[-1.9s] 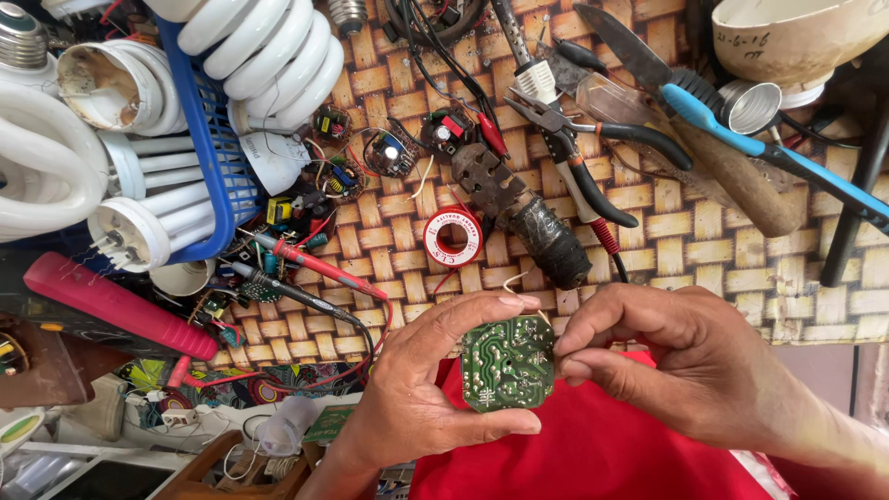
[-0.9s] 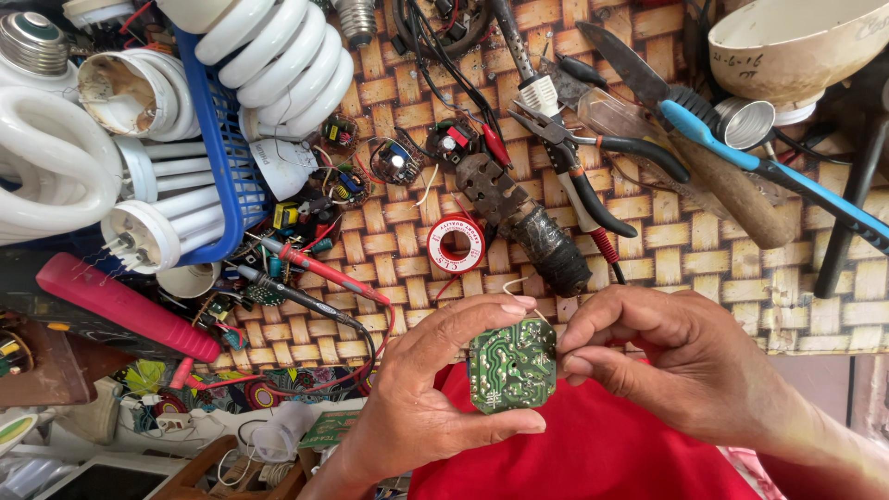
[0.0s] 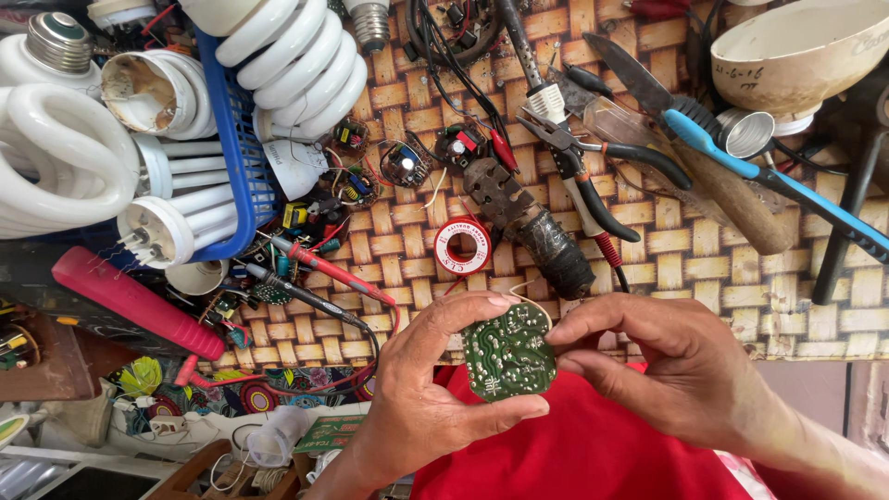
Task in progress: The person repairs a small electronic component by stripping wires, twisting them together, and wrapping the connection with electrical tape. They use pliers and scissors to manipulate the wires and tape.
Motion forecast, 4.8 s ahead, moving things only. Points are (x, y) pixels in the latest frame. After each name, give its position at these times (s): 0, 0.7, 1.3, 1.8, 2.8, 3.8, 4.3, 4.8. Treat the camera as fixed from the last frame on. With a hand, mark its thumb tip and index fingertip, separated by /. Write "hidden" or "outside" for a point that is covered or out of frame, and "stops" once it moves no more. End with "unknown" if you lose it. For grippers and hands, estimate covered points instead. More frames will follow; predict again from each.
green circuit board with white wires: (510, 353) (509, 353) (509, 350) (510, 328) (533, 306) (535, 332) (570, 339) (551, 329)
blue and black toothbrush: (768, 176) (768, 176) (768, 176) (768, 176) (731, 245) (660, 307) (710, 286) (671, 389)
left hand: (545, 409)/(500, 308) (548, 417)/(488, 312) (543, 408)/(498, 307) (524, 384)/(491, 279) (545, 351)/(517, 254) (561, 393)/(516, 285) (558, 386)/(506, 317) (523, 358)/(512, 296)
right hand: (569, 362)/(555, 341) (567, 340)/(553, 335) (571, 337)/(560, 330) (589, 325)/(565, 325) (731, 262)/(738, 229) (588, 331)/(600, 275) (621, 329)/(623, 308) (604, 349)/(605, 348)

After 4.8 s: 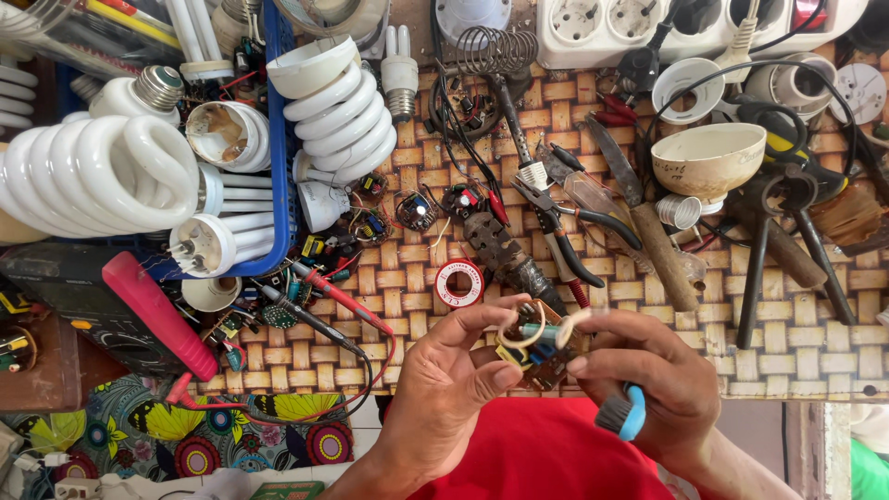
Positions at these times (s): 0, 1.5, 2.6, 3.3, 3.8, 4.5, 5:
green circuit board with white wires: (538, 350) (528, 356) (519, 341) (507, 352) (498, 364) (484, 355) (472, 331)
blue and black toothbrush: (633, 406) (608, 303) (594, 309) (644, 326) (569, 348) (638, 282) (682, 239)
left hand: (517, 369)/(507, 320) (537, 404)/(508, 331) (513, 372)/(510, 317) (511, 375)/(504, 320) (518, 378)/(506, 336) (504, 372)/(493, 327) (470, 343)/(469, 302)
right hand: (579, 372)/(580, 370) (574, 352)/(560, 334) (570, 355)/(553, 349) (646, 341)/(643, 309) (591, 361)/(570, 335) (647, 294)/(646, 264) (666, 266)/(690, 229)

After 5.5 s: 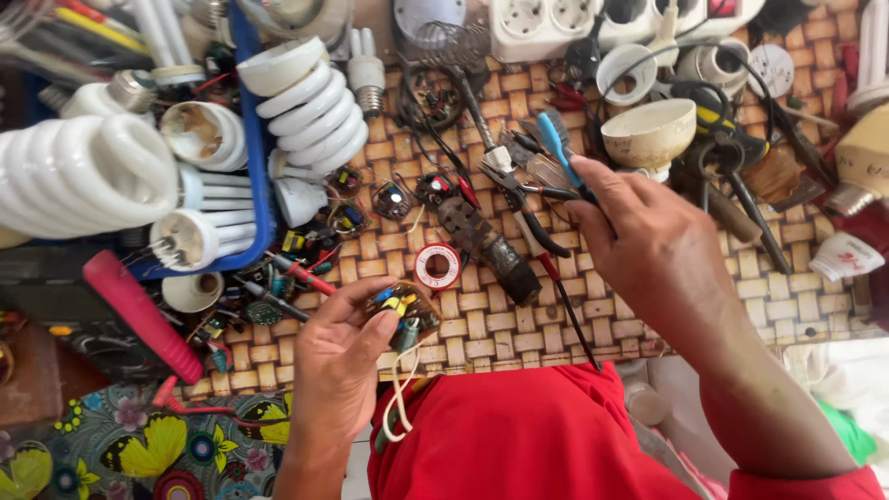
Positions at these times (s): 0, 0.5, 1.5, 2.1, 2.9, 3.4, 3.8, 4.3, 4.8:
green circuit board with white wires: (401, 314) (359, 293) (289, 322) (304, 322) (341, 305) (363, 278) (371, 273) (375, 263) (373, 246)
blue and black toothbrush: (572, 174) (569, 180) (551, 183) stops
rusty tool wrapped in black tape: (490, 251) (490, 251) (490, 251) (490, 251) (487, 254) (552, 227) (593, 174) (612, 204) (612, 204)
small round board with blue part: (392, 200) (392, 200) (353, 217) (343, 215) stops
left hand: (393, 318)/(390, 281) (355, 295)/(356, 256) (286, 332)/(288, 294) (301, 333)/(303, 288) (341, 320)/(335, 274) (364, 291)/(358, 245) (380, 292)/(367, 249) (380, 281)/(377, 233) (379, 262)/(381, 218)
right hand: (576, 204)/(579, 158) (557, 191)/(555, 152) (367, 200)/(359, 191) (350, 223)/(334, 215) (474, 230)/(495, 228) (536, 255)/(556, 201) (545, 224)/(545, 203) (472, 227)/(458, 219) (452, 235)/(437, 225)

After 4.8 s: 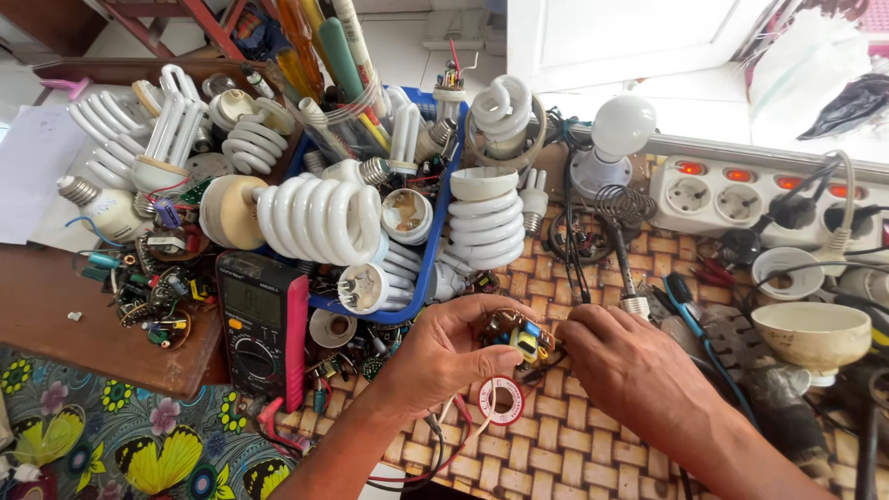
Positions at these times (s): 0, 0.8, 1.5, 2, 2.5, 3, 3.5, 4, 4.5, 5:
green circuit board with white wires: (518, 340) (500, 323) (509, 339) (516, 335) stops
black alligator clip: hidden hidden (550, 315) (550, 308) (581, 297) (565, 307) (549, 320) (547, 320) (558, 311) (558, 311)
left hand: (521, 357)/(531, 318) (504, 334)/(512, 303) (508, 373)/(513, 343) (518, 362)/(523, 336) (515, 348)/(507, 313) (511, 341)/(518, 312) (515, 344)/(517, 316) stops
right hand: (572, 354)/(561, 341) (566, 348)/(559, 329) (563, 327)/(557, 314) (567, 321)/(556, 303) (585, 312)/(584, 297) (576, 321)/(572, 308) (589, 342)/(562, 317) (577, 349)/(556, 318) (629, 287)/(636, 245) (631, 283)/(631, 271)

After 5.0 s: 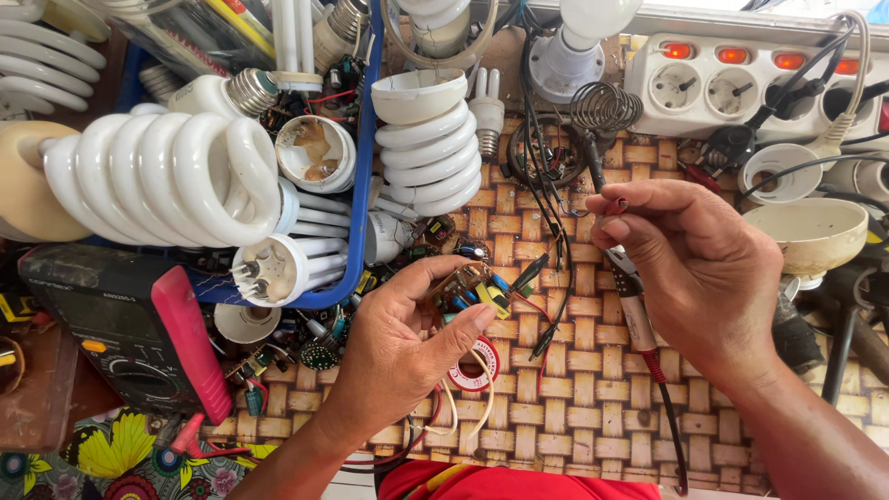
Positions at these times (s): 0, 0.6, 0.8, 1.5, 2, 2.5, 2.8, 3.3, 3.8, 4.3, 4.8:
green circuit board with white wires: (474, 293) (473, 294) (478, 301) (484, 305) (484, 305) (480, 303) (482, 298) (474, 288) (477, 286) (501, 307) hidden
red alligator clip: (615, 206) (604, 208) (563, 232) (513, 274) (507, 274) (513, 262) (500, 254) stops
left hand: (485, 312)/(480, 273) (488, 315)/(480, 273) (495, 324)/(486, 277) (498, 323)/(494, 281) (497, 322)/(497, 281) (490, 317)/(492, 279) (456, 285)/(479, 266) (460, 288)/(470, 248) (480, 300)/(480, 259) (510, 299)/(474, 255) (480, 308)/(480, 299)
right hand: (615, 216)/(615, 200) (603, 218)/(604, 189) (566, 236)/(568, 221) (554, 287)/(526, 253) (542, 292)/(519, 255) (551, 278)/(543, 262) (560, 343)/(538, 335) (546, 345)/(532, 321) (555, 389)/(519, 350) (549, 316)/(552, 303) (546, 349)/(540, 318)

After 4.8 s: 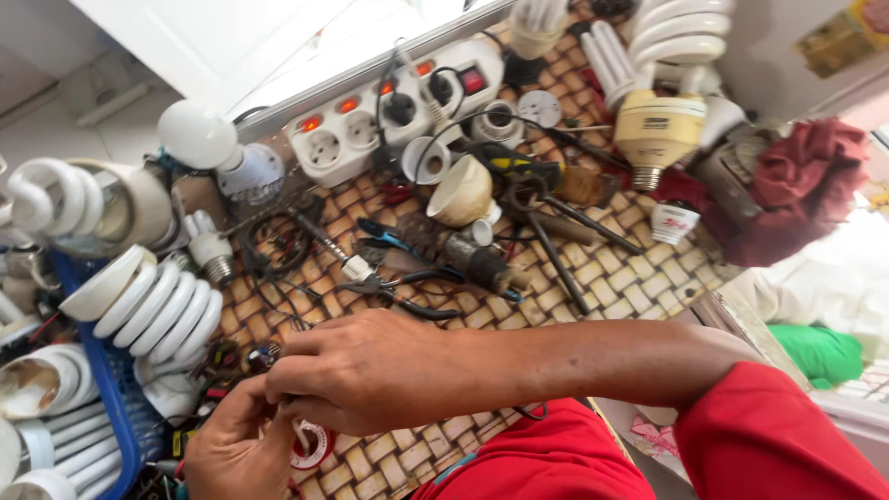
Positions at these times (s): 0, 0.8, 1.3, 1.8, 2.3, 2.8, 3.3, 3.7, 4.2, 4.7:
green circuit board with white wires: hidden hidden (310, 389) (302, 395) (312, 392) (321, 390) (310, 394) (297, 404) (303, 399) (303, 398)
rusty tool wrapped in black tape: (469, 258) (469, 258) (469, 258) hidden hidden hidden (448, 239) hidden hidden hidden
black-handled pliers: (382, 289) (382, 289) (382, 289) (382, 289) (382, 289) (382, 289) (423, 224) (390, 227) (390, 227) hidden
translucent-handled cutter: hidden hidden hidden (398, 267) (398, 267) (398, 267) (398, 267) (398, 267) (396, 249) (372, 269)
left hand: (296, 392)/(293, 385) (279, 391)/(275, 376) (302, 384)/(299, 367) (287, 379)/(285, 367) (309, 383)/(309, 372) (312, 377)/(312, 369) (297, 372)/(296, 366) (283, 374)/(277, 364) (294, 373)/(291, 367) (295, 372)/(293, 373)
right hand: (286, 412)/(273, 391) (291, 440)/(261, 421) (385, 235)/(391, 217) (422, 262)/(429, 233) (443, 278)/(432, 241) (444, 253)/(434, 241) (441, 233)/(439, 209) (400, 274)/(395, 267) (415, 257)/(438, 260) (407, 273)/(400, 263)

